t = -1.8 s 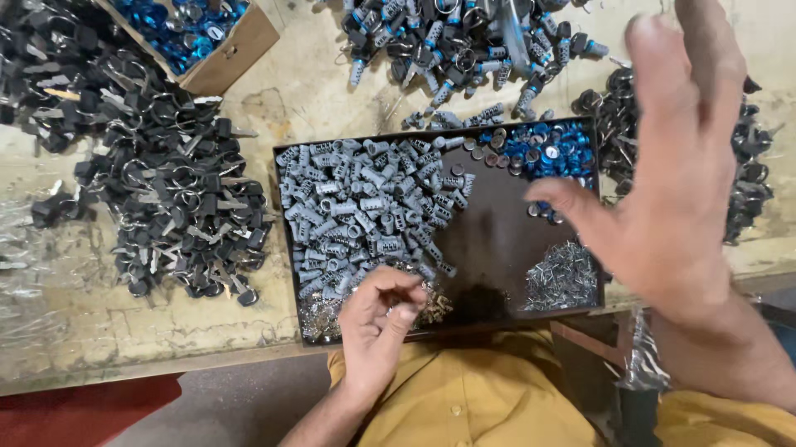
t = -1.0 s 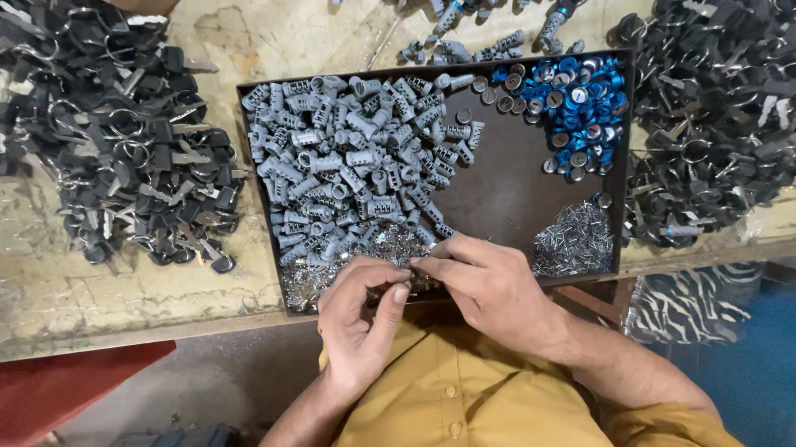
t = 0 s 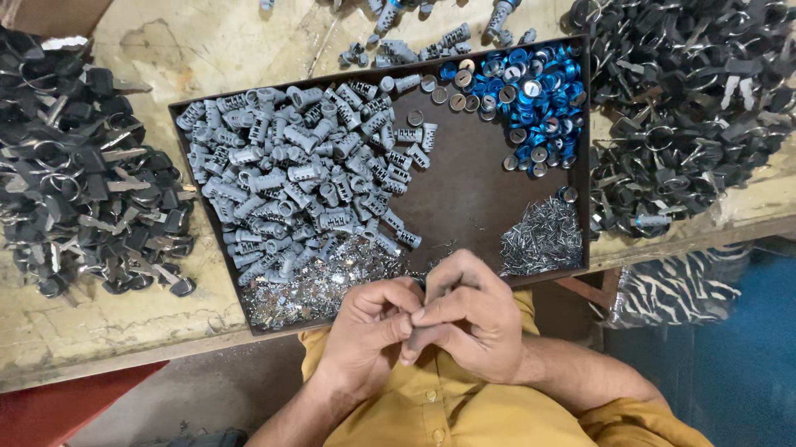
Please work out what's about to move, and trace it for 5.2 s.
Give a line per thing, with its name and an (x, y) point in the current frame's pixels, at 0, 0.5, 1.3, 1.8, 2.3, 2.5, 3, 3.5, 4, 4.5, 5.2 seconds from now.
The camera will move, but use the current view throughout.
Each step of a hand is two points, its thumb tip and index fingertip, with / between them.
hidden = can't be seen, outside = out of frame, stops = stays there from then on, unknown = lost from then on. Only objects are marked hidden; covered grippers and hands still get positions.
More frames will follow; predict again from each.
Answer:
left hand: (408, 319)/(414, 314) (418, 312)/(414, 313) (433, 293)/(431, 294) (434, 285)/(439, 287) (439, 289)/(438, 287) (435, 282)/(435, 282) (430, 289)/(426, 288) (441, 295)/(435, 298) (434, 277)/(433, 276) stops
right hand: (415, 328)/(420, 314) (468, 266)/(477, 242) (477, 266)/(478, 256) (453, 282)/(459, 273) (456, 283)/(455, 272) (480, 255)/(483, 236) (565, 252)/(565, 240) (581, 238)/(580, 244) (531, 236)/(533, 228) (583, 273)/(588, 248) (570, 243)/(578, 242)

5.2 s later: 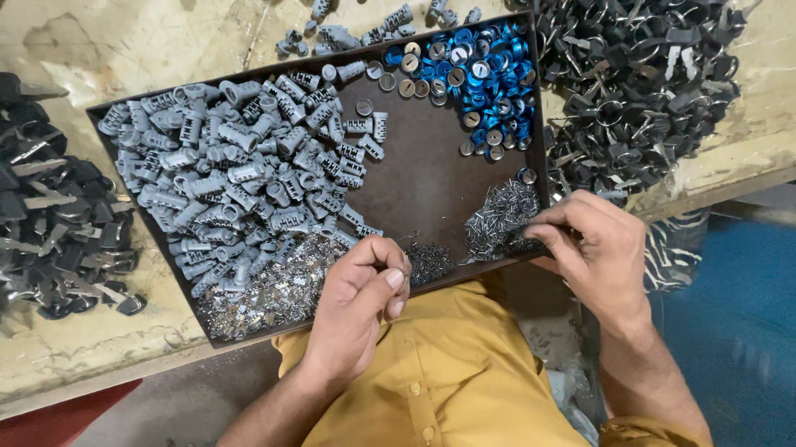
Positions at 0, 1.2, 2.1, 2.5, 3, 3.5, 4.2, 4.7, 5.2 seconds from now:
gray lock cylinder: hidden hidden hidden hidden (409, 266) (410, 275) (408, 297) (402, 288) (395, 279)
left hand: (400, 276)/(398, 275) (418, 268)/(421, 268) (404, 262)/(404, 264) (339, 272)/(335, 275) (388, 269)/(383, 276) (390, 281)/(384, 283) (406, 294)/(381, 298) (398, 303)/(388, 298) (362, 285)/(356, 279)
right hand: (534, 225)/(541, 222) (432, 276)/(445, 267) (419, 265)/(433, 249) (364, 197)/(353, 183) (420, 262)/(405, 244) (408, 280)/(416, 256) (414, 286)/(414, 282) (397, 279)/(416, 262) (424, 90)/(416, 74)

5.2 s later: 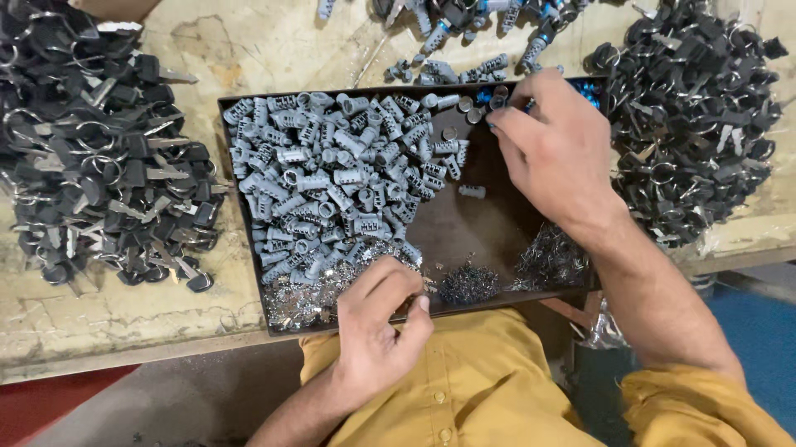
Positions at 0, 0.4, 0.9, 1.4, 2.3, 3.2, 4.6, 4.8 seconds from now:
gray lock cylinder: (458, 298) (455, 291) (437, 301) (426, 290) (437, 287) (434, 286) (410, 304) (358, 322)
blue lock cap: hidden (464, 276) (443, 296) (437, 288) (448, 287) (446, 287) (425, 303) (373, 322)
black-headed keys on a ring: hidden hidden hidden hidden (490, 293) (478, 291) (454, 297) (556, 269)
left hand: (420, 298)/(418, 292) (458, 302)/(449, 293) (447, 302)/(427, 247) (441, 294)/(444, 280) (454, 288)/(455, 275) (446, 296)/(443, 270) (411, 292)/(415, 278) (372, 312)/(378, 305)
right hand: (501, 131)/(500, 117) (471, 287)/(460, 263) (465, 355)/(455, 296) (593, 217)/(614, 189) (496, 295)/(502, 283) (477, 290)/(473, 280) (488, 296)/(472, 271) (574, 268)/(550, 236)

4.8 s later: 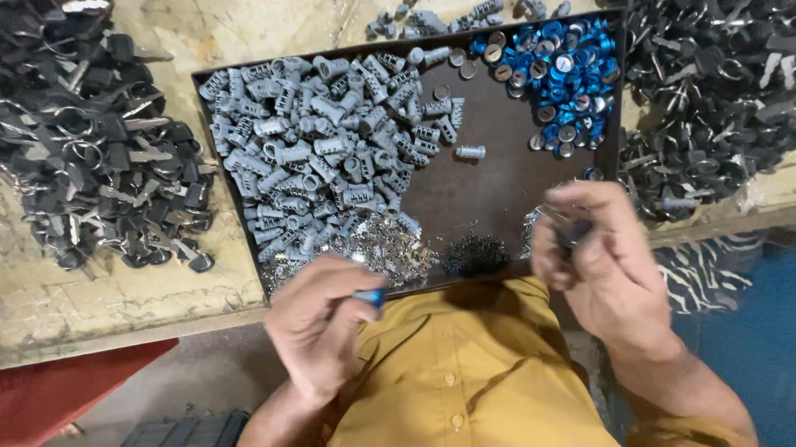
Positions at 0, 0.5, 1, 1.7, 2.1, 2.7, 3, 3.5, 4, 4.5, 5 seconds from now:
gray lock cylinder: (361, 297) (422, 268) (425, 269) (433, 286) (444, 292) (417, 258) (468, 140) (465, 128) stops
blue lock cap: (376, 297) (431, 274) (435, 274) (442, 285) (455, 292) (432, 255) (485, 140) (475, 119) stops
black-headed keys on a ring: (571, 233) (503, 265) (488, 275) (467, 287) (469, 296) (458, 256) (512, 144) (492, 100) stops
left hand: (371, 287)/(375, 279) (420, 273)/(433, 265) (425, 271)/(436, 264) (441, 292)/(441, 269) (440, 289)/(450, 274) (433, 262)/(424, 241) (397, 249)/(373, 218) (373, 260)/(368, 251) (410, 262)/(413, 257) (449, 296)/(454, 297) (464, 306)/(467, 303)
right hand: (588, 231)/(562, 198) (493, 279)/(472, 233) (478, 288)/(456, 225) (468, 287)/(436, 245) (435, 352)/(427, 237) (466, 267)/(459, 232) (507, 153)/(504, 119) (452, 246)/(441, 237) (469, 224)/(465, 209) (455, 292)/(463, 282) (476, 312)/(481, 298)

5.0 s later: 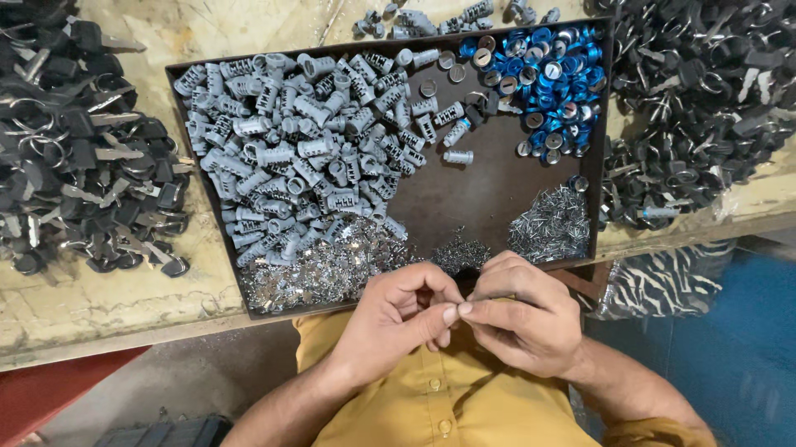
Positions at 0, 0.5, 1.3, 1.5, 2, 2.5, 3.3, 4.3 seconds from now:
left hand: (450, 313)/(452, 309) (427, 292)/(428, 291) (446, 281)/(446, 281) (441, 283)/(442, 285) (443, 283)/(443, 286) (431, 279)/(430, 277) (436, 292)/(430, 292) (466, 287)/(461, 287)
right hand: (462, 319)/(467, 306) (525, 211)/(527, 198) (462, 278)/(469, 265) (458, 274)/(469, 267) (464, 278)/(462, 267) (561, 244)/(559, 225) (561, 246)/(562, 232) (562, 230)/(571, 230)

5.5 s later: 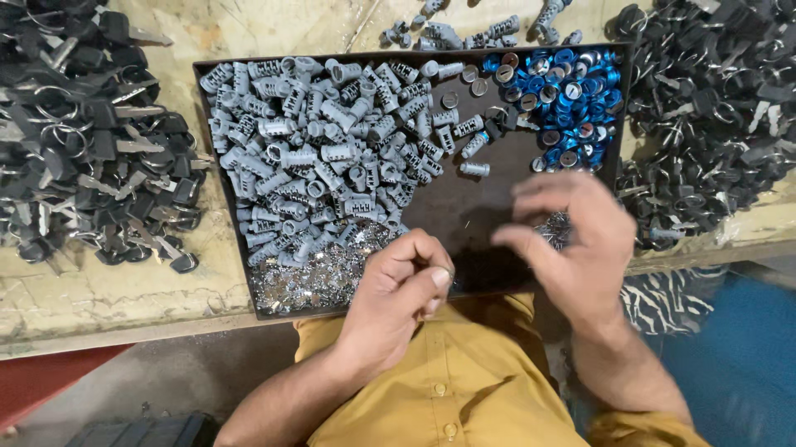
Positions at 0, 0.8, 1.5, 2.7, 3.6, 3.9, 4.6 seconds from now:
black-headed keys on a ring: (501, 120) (501, 120) (501, 120) (501, 120) (501, 120) (501, 164) (472, 288)
gray lock cylinder: (475, 169) (469, 278) (465, 295) (465, 283) (425, 277) (410, 266) hidden
blue lock cap: hidden hidden hidden (471, 271) (427, 267) (417, 263) hidden
left hand: (445, 276)/(439, 279) (451, 285)/(444, 285) (457, 294)/(435, 290) (466, 294)/(462, 285) (424, 276)/(427, 261) (414, 263)/(422, 256) (429, 302)/(447, 285)
right hand: (492, 230)/(515, 206) (479, 276)/(478, 259) (476, 291)/(479, 279) (478, 287)/(470, 263) (501, 199)/(518, 144) (518, 158)/(513, 137) (468, 294)/(476, 272)

